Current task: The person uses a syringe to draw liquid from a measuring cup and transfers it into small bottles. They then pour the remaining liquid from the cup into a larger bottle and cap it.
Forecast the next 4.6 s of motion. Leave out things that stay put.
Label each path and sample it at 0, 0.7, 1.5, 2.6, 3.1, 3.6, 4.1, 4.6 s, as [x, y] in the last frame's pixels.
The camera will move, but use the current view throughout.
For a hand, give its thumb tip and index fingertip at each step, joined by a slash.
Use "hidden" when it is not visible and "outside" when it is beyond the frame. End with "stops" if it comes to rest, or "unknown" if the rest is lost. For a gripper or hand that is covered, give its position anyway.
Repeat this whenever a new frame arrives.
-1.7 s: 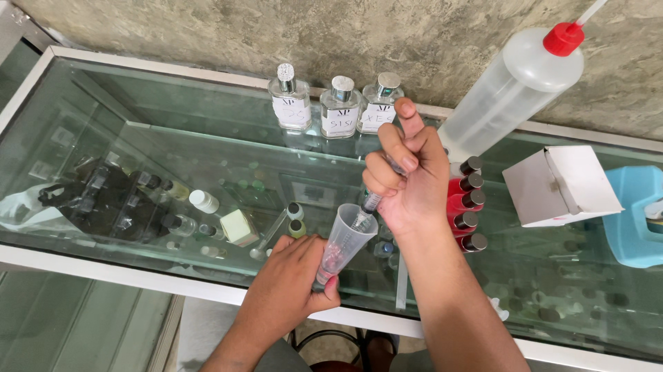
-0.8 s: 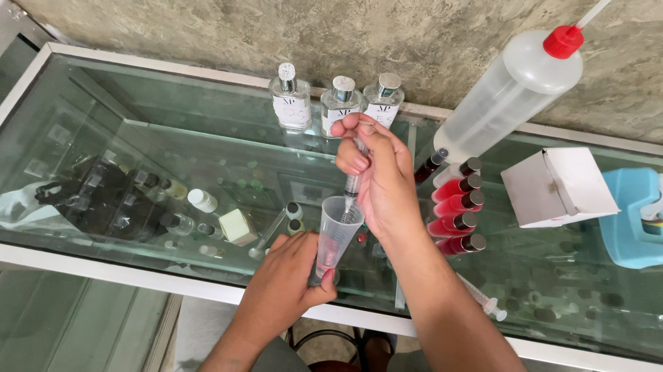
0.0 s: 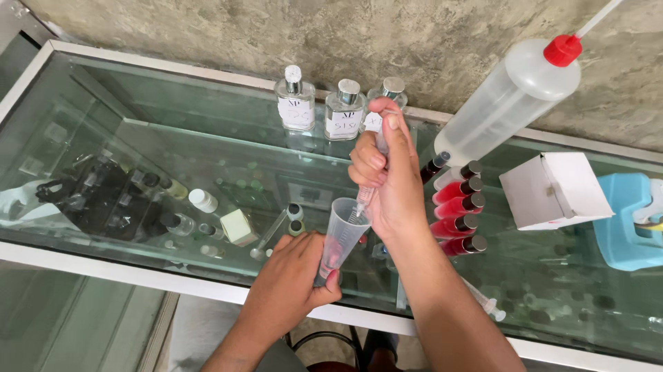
clear syringe with needle: [373, 170] [391, 166] [379, 161] [381, 177] [389, 173] [389, 159] [402, 166] [398, 171]
right hand: [388, 118]/[371, 112] [423, 123]/[366, 136] [403, 138]/[362, 129] [418, 115]/[402, 125] [427, 115]/[407, 132] [441, 112]/[398, 119] [458, 112]/[425, 178] [447, 123]/[421, 164]

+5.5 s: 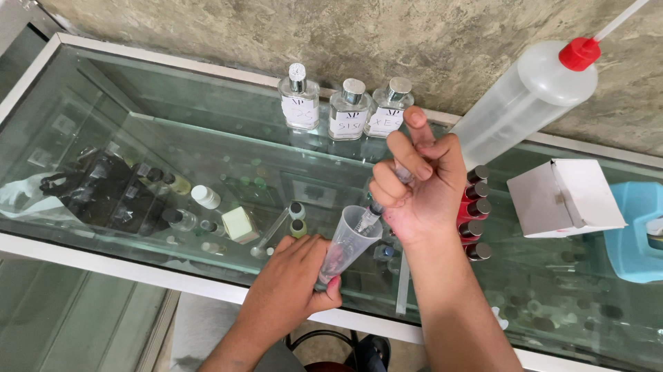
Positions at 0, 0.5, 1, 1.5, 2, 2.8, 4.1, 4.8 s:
clear syringe with needle: [391, 186] [381, 192] [365, 175] [369, 175] [376, 170] [381, 179] [384, 181] [392, 178]
right hand: [419, 152]/[419, 130] [396, 154]/[406, 130] [376, 144]/[352, 129] [378, 132]/[375, 124] [391, 125]/[389, 125] [403, 135]/[393, 135] [410, 127]/[400, 130] [423, 124]/[408, 131]

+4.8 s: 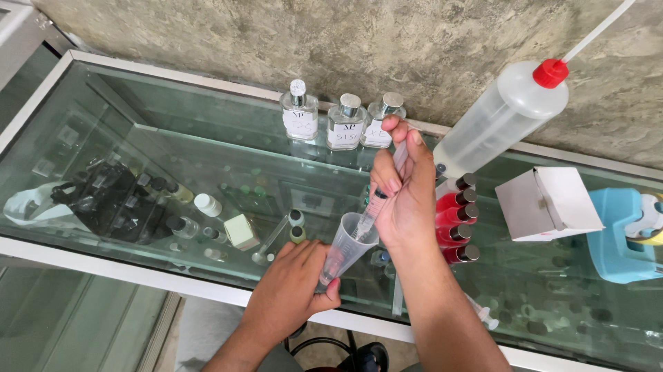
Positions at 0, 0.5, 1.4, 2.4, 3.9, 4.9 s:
clear syringe with needle: [384, 185] [393, 187] [412, 183] [409, 186] [403, 194] [381, 194]
right hand: [412, 136]/[399, 142] [425, 135]/[409, 149] [464, 130]/[436, 187] [451, 141]/[439, 185] [425, 161]/[423, 137] [410, 165]/[395, 145]

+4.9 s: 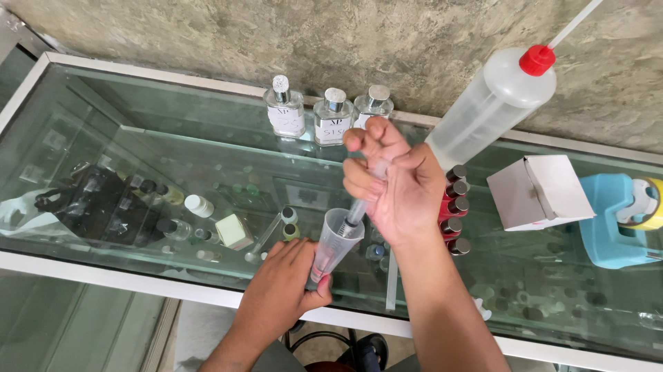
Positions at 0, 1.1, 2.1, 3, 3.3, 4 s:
clear syringe with needle: [367, 192] [365, 171] [375, 179] [400, 180] [396, 186] [394, 202]
right hand: [395, 162]/[379, 142] [383, 130]/[357, 139] [397, 133]/[376, 148] [444, 127]/[415, 186] [430, 136]/[416, 149] [420, 139]/[441, 143]

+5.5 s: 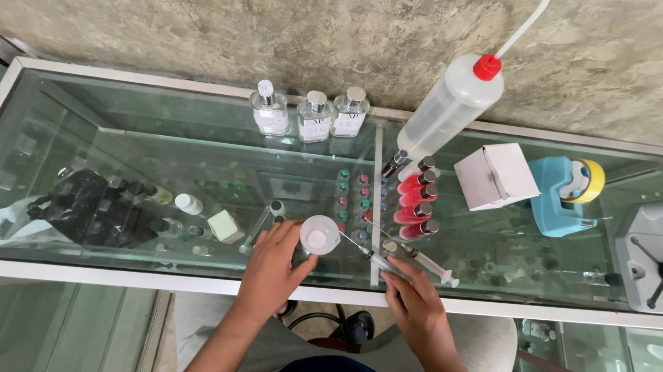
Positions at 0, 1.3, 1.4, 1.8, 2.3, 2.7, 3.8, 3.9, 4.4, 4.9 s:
clear plastic measuring cup: [318, 238] [290, 205] [287, 204] [286, 202] [280, 193] stops
clear syringe with needle: [385, 266] [396, 283] stops
frosted glass perfume bottle: [409, 172] [409, 172] [409, 172] [415, 163] [375, 199] [323, 246] [337, 238] [333, 246] [351, 250] [349, 254]
shiny metal bottle cap: [426, 163] [426, 163] [426, 163] [440, 155] [410, 195] [343, 239] [358, 240] [359, 242] [355, 219] [342, 227]
left hand: [316, 253]/[312, 234] [293, 224]/[288, 218] [290, 222]/[283, 223] [290, 222]/[286, 216] [285, 215]/[280, 199] [270, 226]/[255, 204] [335, 257]/[339, 225] [342, 256]/[348, 217] [342, 227]/[361, 204] [348, 231]/[335, 223]
right hand: [387, 288]/[384, 274] [422, 163]/[426, 169] [424, 163]/[427, 170] [430, 158]/[432, 163] [398, 206]/[398, 185] [336, 248]/[337, 236] [346, 251]/[346, 228] [340, 254]/[346, 235] [347, 245]/[339, 243] [336, 249]/[335, 253]

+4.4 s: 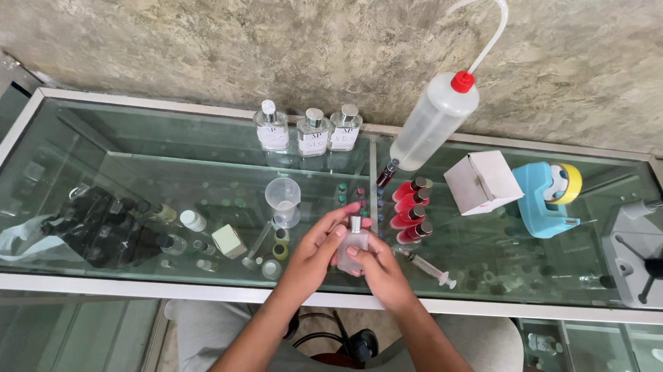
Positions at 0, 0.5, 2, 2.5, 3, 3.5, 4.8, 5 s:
frosted glass perfume bottle: [352, 251] [351, 257] [349, 259] [349, 261] [357, 265] [353, 265] [354, 260] [348, 261]
shiny metal bottle cap: [355, 223] [343, 231] [337, 239] [312, 230] [327, 245] [321, 246] [319, 244] [314, 239]
left hand: [343, 227]/[360, 207] [349, 234]/[337, 227] [335, 241]/[345, 221] [311, 229]/[321, 215] [346, 244]/[356, 232] [343, 244]/[341, 247] [347, 246]/[341, 246] [340, 243]/[327, 244]
right hand: [349, 249]/[341, 248] [338, 252]/[338, 257] [336, 261]/[332, 262] [337, 262]/[338, 266] [350, 252]/[340, 254] [343, 260]/[340, 268] [346, 268]/[343, 264] [337, 266]/[340, 264]

